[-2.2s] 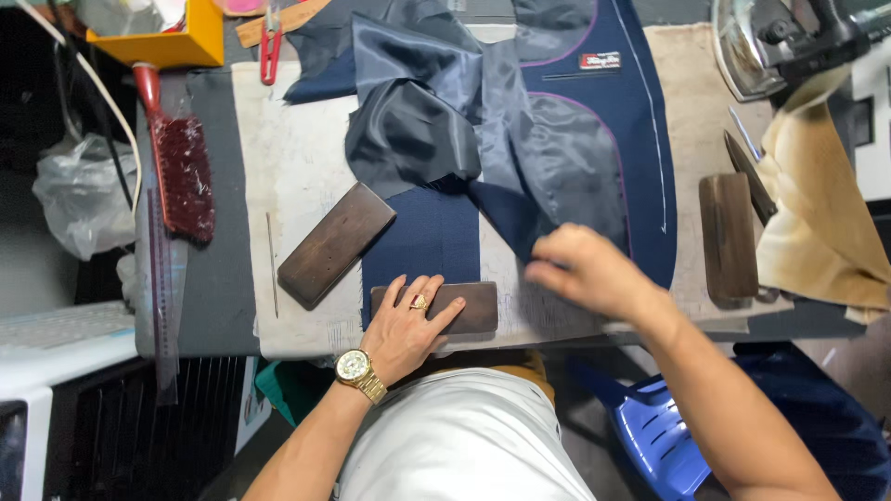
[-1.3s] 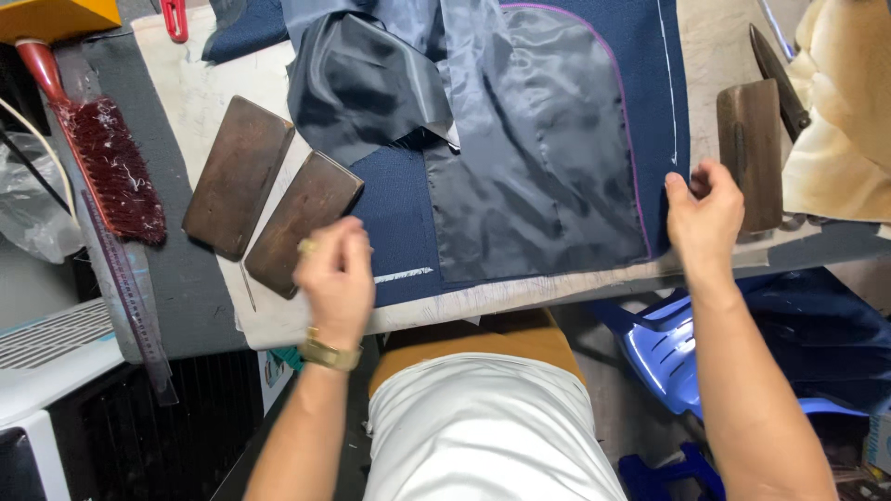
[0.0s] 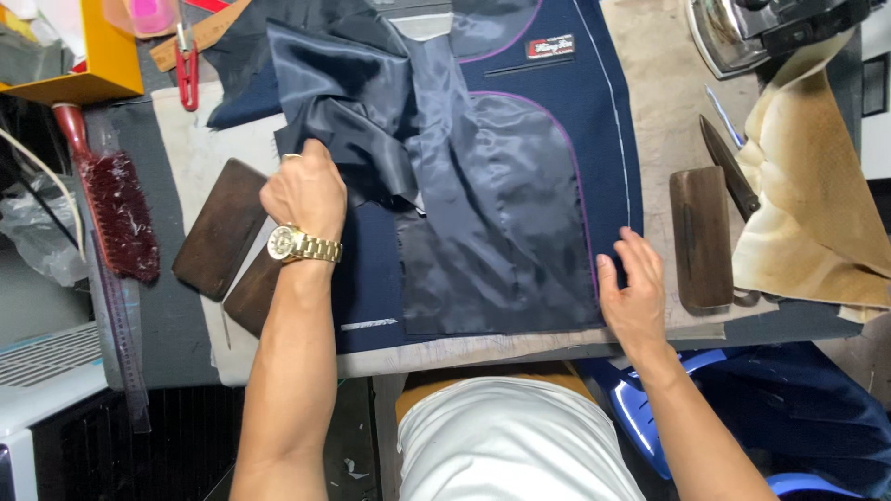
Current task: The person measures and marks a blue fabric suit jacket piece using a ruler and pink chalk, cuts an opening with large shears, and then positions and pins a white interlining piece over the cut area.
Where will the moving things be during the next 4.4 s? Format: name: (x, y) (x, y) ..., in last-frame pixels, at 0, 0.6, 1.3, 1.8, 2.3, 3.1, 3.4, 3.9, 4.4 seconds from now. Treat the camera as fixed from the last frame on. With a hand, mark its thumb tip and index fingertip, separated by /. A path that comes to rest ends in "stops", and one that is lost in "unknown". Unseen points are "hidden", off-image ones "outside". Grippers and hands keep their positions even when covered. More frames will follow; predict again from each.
navy suit jacket piece with lining: (466, 174) (462, 180) (462, 171) (460, 170) (441, 165) (441, 165) (441, 165) (442, 168) (453, 171)
pink tailor's chalk: (149, 11) (149, 11) (149, 11) (149, 11) (149, 11) (149, 11) (156, 15) (198, 137) (339, 240)
left hand: (327, 170)/(324, 169) (470, 248)/(464, 214) (339, 145)/(274, 131) (512, 296)/(517, 283) (369, 285)/(372, 264) (161, 4)/outside (166, 34)/(148, 15) (188, 141)/(182, 150) (347, 249)/(320, 228)
right hand: (597, 254)/(614, 239) (513, 190)/(524, 162) (466, 241)/(470, 221) (492, 194)/(484, 178) (396, 270)/(383, 255) (413, 283)/(410, 271) (418, 235)/(422, 230) (396, 218)/(404, 220) (399, 213)/(402, 217)

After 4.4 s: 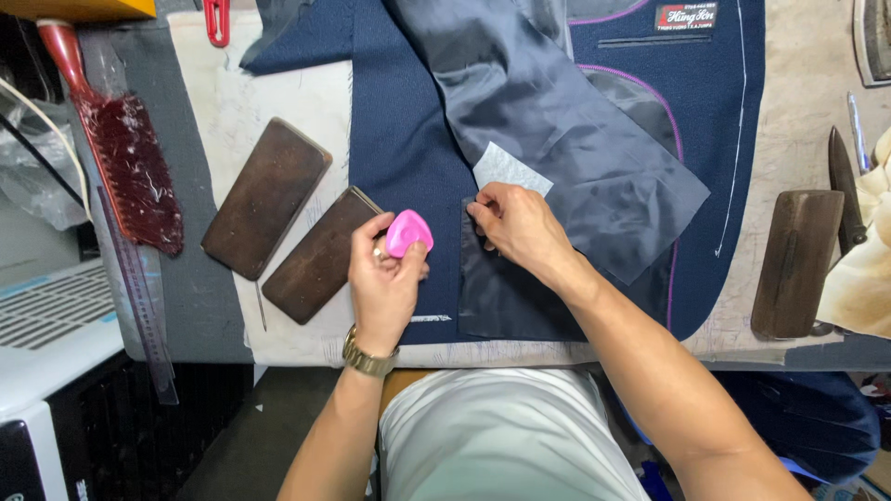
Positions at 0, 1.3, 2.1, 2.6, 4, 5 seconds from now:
navy suit jacket piece with lining: (543, 160) (541, 158) (518, 120) (530, 94) (550, 121) (535, 125)
pink tailor's chalk: (408, 234) (444, 280) (338, 309) (219, 316) stops
clear purple-tinted ruler: (135, 292) (135, 292) (135, 292) (125, 280) (590, 252) (583, 216)
left hand: (416, 244)/(383, 214) (448, 290)/(427, 262) (342, 321)/(327, 293) (169, 331)/(152, 321) (499, 262)/(506, 246) (533, 265)/(513, 228)
right hand: (477, 207)/(477, 209) (508, 325)/(513, 320) (578, 265)/(578, 236) (532, 81)/(541, 50) (577, 259)/(584, 241) (525, 196)/(525, 192)

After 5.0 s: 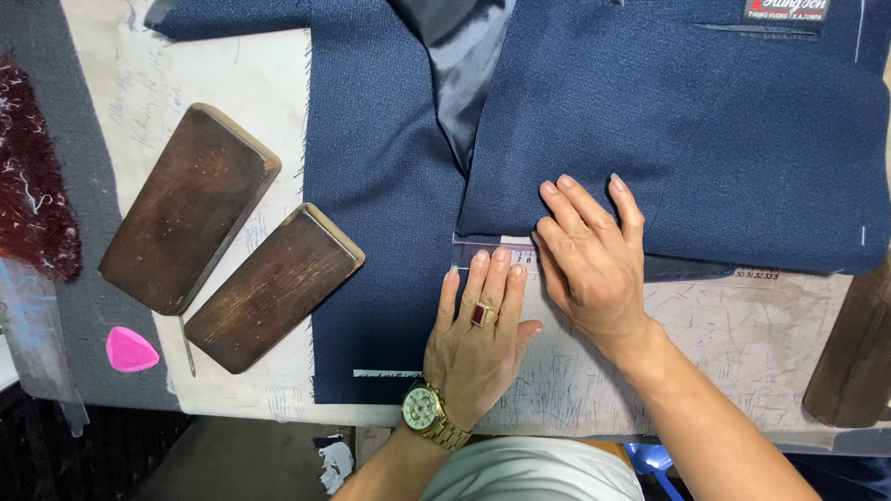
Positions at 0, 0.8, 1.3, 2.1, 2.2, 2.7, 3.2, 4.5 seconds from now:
left hand: (540, 318)/(518, 269) (516, 310)/(506, 274) (515, 310)/(503, 271) stops
right hand: (539, 233)/(538, 227) (543, 288)/(535, 277) (536, 283)/(534, 277) stops

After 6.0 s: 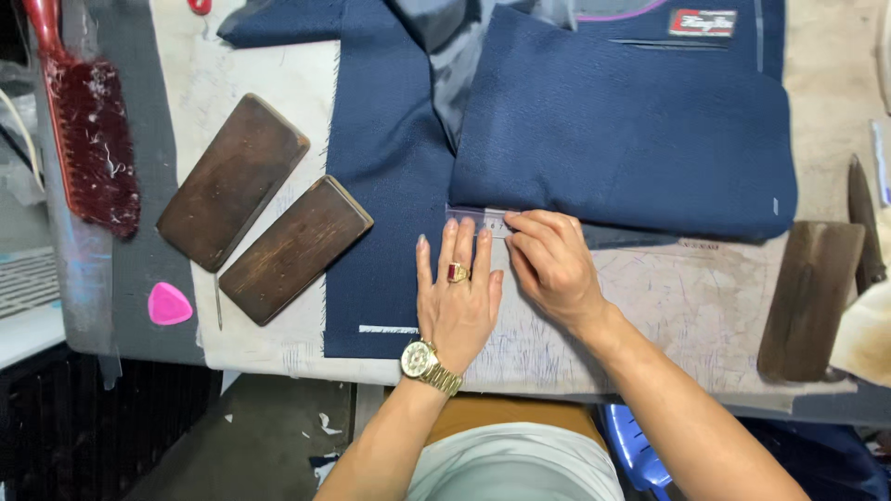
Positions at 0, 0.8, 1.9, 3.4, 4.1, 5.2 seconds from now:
clear purple-tinted ruler: (585, 234) (558, 350) (563, 351) (571, 353) (570, 354) (575, 323)
left hand: (498, 271)/(488, 234) (468, 379)/(468, 350) (468, 383)/(471, 359) (469, 383)/(474, 360) (470, 383)/(474, 361) (484, 373)/(474, 338)
right hand: (509, 236)/(511, 240) (491, 353)/(492, 352) (491, 352)/(494, 359) (495, 354)/(499, 359) unknown

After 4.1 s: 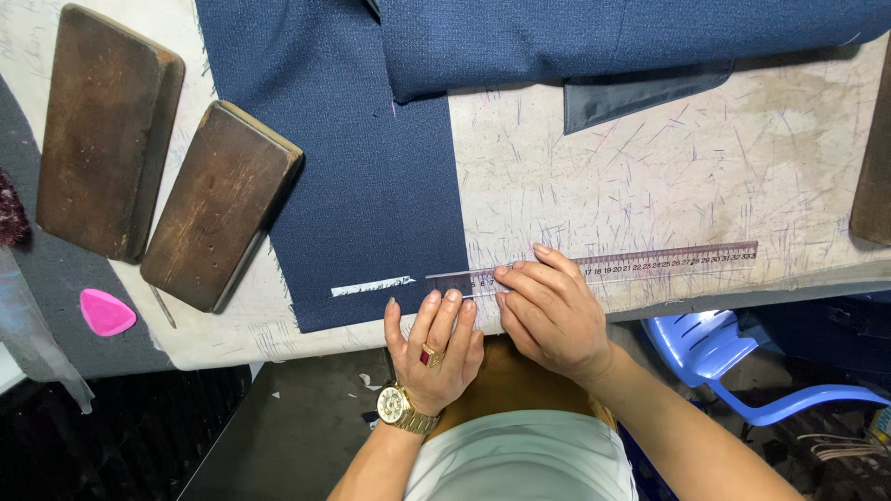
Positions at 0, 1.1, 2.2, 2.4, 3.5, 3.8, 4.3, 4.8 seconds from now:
clear purple-tinted ruler: (592, 270) (591, 228) (578, 85) (578, 89) (561, 82) (567, 81) stops
left hand: (474, 330)/(474, 304) (488, 315)/(466, 276) (484, 184)/(447, 139) (482, 181)/(445, 137) (477, 172)/(441, 129) stops

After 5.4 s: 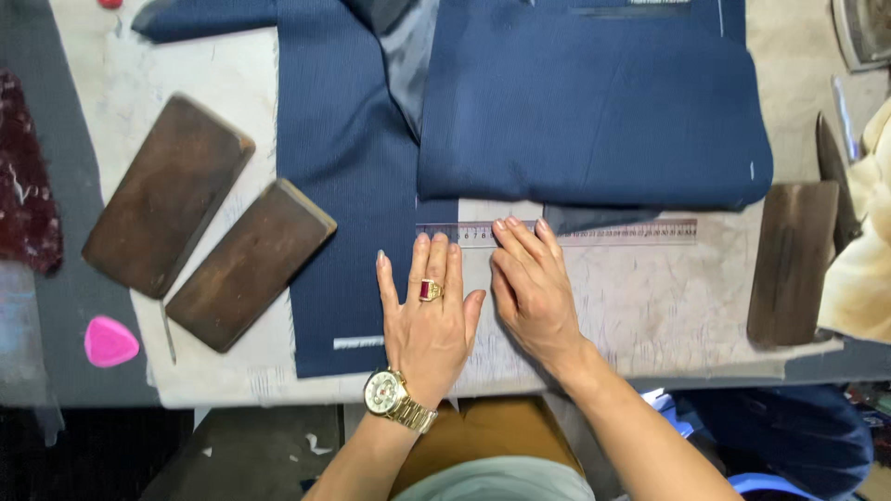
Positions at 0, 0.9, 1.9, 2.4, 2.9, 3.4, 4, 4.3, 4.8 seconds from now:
pink tailor's chalk: (110, 341) (110, 341) (110, 341) (110, 341) (110, 341) (99, 339) (376, 372) (400, 354) (401, 353)
clear purple-tinted ruler: (560, 234) (550, 349) (549, 348) (549, 350) (553, 370) (557, 348) (558, 351) (559, 345) (561, 344)
left hand: (480, 286)/(456, 245) (466, 393)/(455, 361) (465, 393)/(455, 361) (461, 396)/(452, 361) (303, 396)/(289, 381) (135, 333)/(89, 344) (381, 386)/(358, 349) (405, 365)/(391, 338) (405, 365)/(396, 338)
right hand: (493, 257)/(492, 252) (473, 360)/(476, 363) (474, 360)/(477, 364) (481, 357)/(478, 362) (425, 361)/(434, 348) (432, 339)/(442, 338) (429, 346)/(444, 340) (427, 338)/(446, 335) (427, 338)/(445, 335)

